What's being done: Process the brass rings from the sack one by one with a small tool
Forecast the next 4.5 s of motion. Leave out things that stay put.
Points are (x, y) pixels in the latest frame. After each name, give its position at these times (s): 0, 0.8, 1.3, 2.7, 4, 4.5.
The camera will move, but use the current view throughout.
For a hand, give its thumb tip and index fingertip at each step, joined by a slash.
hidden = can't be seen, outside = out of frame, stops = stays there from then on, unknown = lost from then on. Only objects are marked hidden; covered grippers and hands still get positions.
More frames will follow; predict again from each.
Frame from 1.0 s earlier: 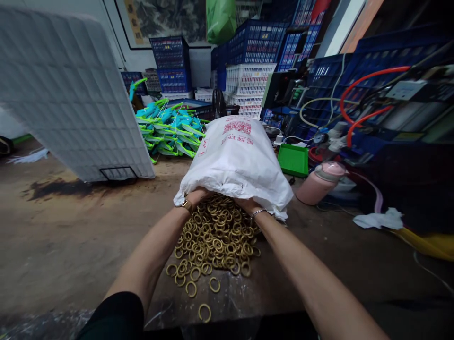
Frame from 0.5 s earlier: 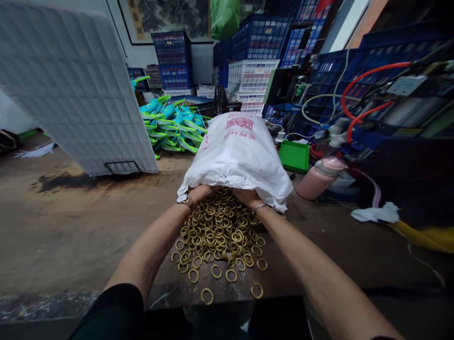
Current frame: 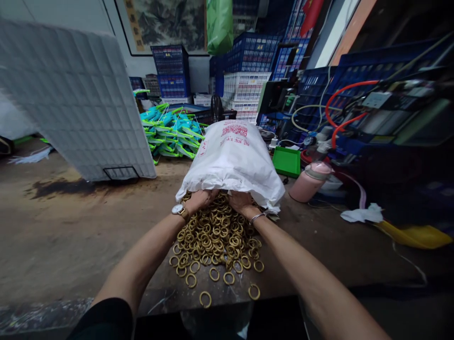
pile of brass rings: (216, 236) (215, 238) (214, 236) (215, 228) (215, 228) (212, 226)
small white-handled knife: hidden hidden (229, 208) (274, 199) (290, 218) (254, 289)
left hand: (218, 190)/(217, 186) (214, 200)/(212, 194) (198, 203)/(201, 204) (190, 181)/(192, 182) (175, 191)/(173, 185) (220, 301)/(215, 265)

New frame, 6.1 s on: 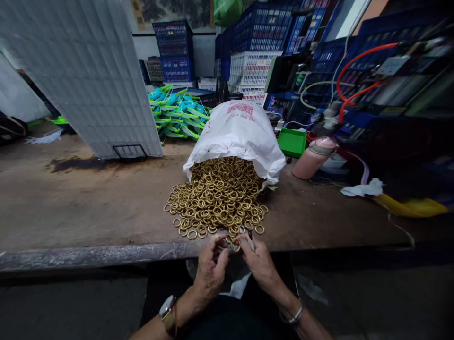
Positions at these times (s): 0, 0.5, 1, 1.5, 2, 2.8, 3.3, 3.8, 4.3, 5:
small white-handled knife: (249, 242) (243, 241) (237, 248) (230, 257) (223, 259) (264, 228) (246, 240) (233, 247) (233, 250) (224, 260)
brass ring: (223, 246) (228, 253) (223, 256) (220, 254) (216, 255) (224, 259) hidden hidden hidden hidden
brass ring: hidden hidden hidden hidden hidden hidden (234, 243) (220, 252) (218, 251) (215, 257)
left hand: (225, 251)/(226, 238) (225, 262)/(232, 256) (224, 257)/(223, 265) (217, 257)/(217, 262) (217, 257)/(217, 266) (223, 253)/(226, 255) (227, 252)/(226, 243) (221, 252)/(220, 259) (215, 251)/(215, 259) (216, 261)/(215, 274)
right hand: (239, 237)/(237, 245) (229, 243)/(232, 250) (223, 248)/(225, 255) (227, 255)/(222, 259) (228, 261)/(221, 262) (262, 228)/(264, 226) (236, 237)/(237, 239) (219, 247)/(222, 254) (224, 247)/(224, 257) (230, 264)/(222, 260)

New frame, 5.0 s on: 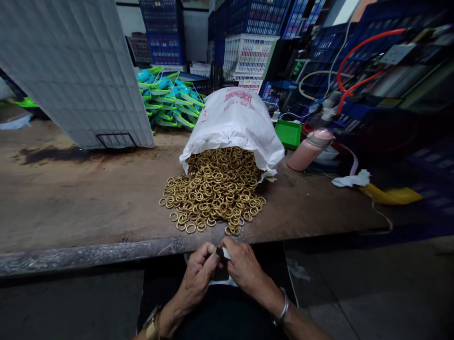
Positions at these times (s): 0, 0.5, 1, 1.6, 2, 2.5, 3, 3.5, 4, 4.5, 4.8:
small white-handled knife: (224, 252) (242, 231) (240, 226) (245, 224) (239, 226) (230, 235) (228, 238) (238, 231) (231, 238) stops
brass ring: (216, 251) (209, 277) hidden hidden hidden hidden hidden hidden hidden hidden hidden
brass ring: hidden (229, 230) (230, 230) (231, 226) (225, 227) (223, 233) (221, 237) hidden hidden hidden hidden
brass ring: hidden hidden hidden hidden hidden hidden hidden (230, 231) (221, 237) (215, 240) (217, 243)
handful of brass rings: hidden hidden (218, 257) hidden hidden hidden hidden (203, 257) (207, 259) hidden hidden
left hand: (218, 255)/(217, 268) (218, 253)/(220, 263) (227, 238)/(228, 241) (230, 223)/(231, 230) (226, 228)/(226, 242) (222, 230)/(221, 240) (223, 238)/(221, 250) (209, 236)/(211, 238) (215, 237)/(214, 236) (216, 242)/(214, 252) (214, 242)/(215, 251)
right hand: (231, 256)/(222, 252) (239, 231)/(241, 228) (239, 227)/(239, 228) (234, 220)/(234, 224) (228, 222)/(231, 232) (231, 238)/(225, 240) (235, 241)/(226, 238) (234, 231)/(237, 233) (229, 239)/(226, 235) (217, 236)/(220, 243) (222, 234)/(221, 242)

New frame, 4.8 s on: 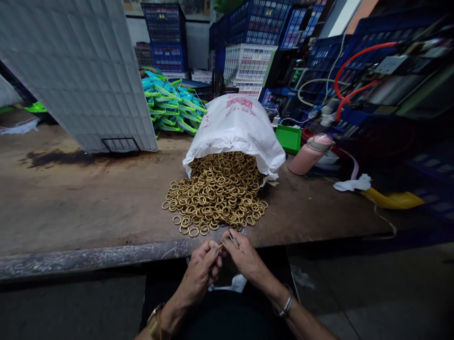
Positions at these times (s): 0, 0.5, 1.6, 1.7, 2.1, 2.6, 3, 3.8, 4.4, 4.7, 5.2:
small white-handled knife: (233, 241) (227, 250) (207, 231) (203, 232) (204, 233) (218, 227) (222, 226) (223, 230) (216, 242) (210, 240) (195, 235)
brass ring: hidden hidden (194, 232) (194, 232) (194, 232) (207, 235) (210, 230) (211, 235) (210, 237) (204, 244) hidden
handful of brass rings: hidden hidden (184, 279) (180, 276) (178, 265) hidden hidden hidden hidden hidden (173, 268)
left hand: (218, 245)/(218, 255) (218, 244)/(216, 256) (190, 252)/(194, 260) (185, 254)/(189, 251) (185, 243)/(184, 249) (203, 234)/(208, 227) (210, 234)/(212, 237) (211, 236)/(211, 246) (210, 237)/(209, 244) (204, 248)/(203, 259) (178, 247)/(180, 251)
right hand: (225, 237)/(224, 246) (229, 253)/(222, 255) (210, 235)/(205, 225) (206, 235)/(203, 227) (213, 235)/(205, 233) (207, 232)/(212, 238) (210, 227)/(216, 234) (212, 228)/(214, 236) (222, 245)/(214, 244) (220, 245)/(211, 241) (201, 237)/(196, 232)

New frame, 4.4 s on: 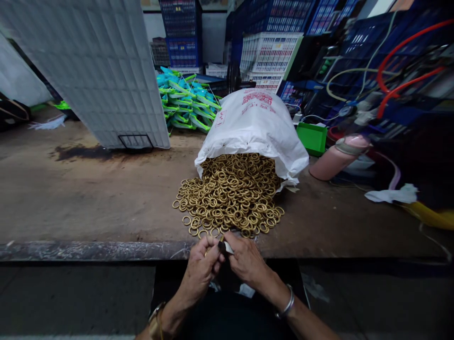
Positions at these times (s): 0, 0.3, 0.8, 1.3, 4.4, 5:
small white-handled knife: (226, 247) (219, 245) (204, 238) (209, 237) hidden hidden
brass ring: (220, 242) (213, 249) hidden hidden hidden hidden
left hand: (221, 244)/(219, 250) (214, 255)/(212, 266) (187, 250)/(189, 254) (187, 240)/(188, 249) unknown
right hand: (232, 252)/(224, 250) (230, 252)/(221, 245) (210, 240)/(205, 235) (213, 240)/(207, 236) unknown

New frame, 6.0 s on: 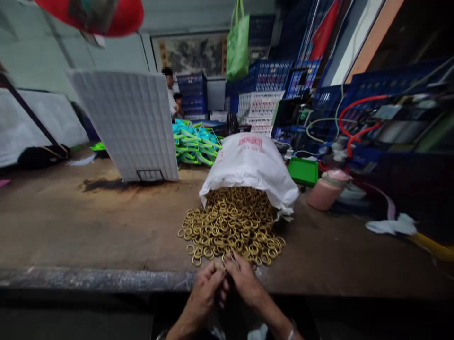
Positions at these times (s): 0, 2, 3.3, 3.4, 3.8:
small white-handled knife: (234, 260) hidden hidden (230, 251) (233, 258)

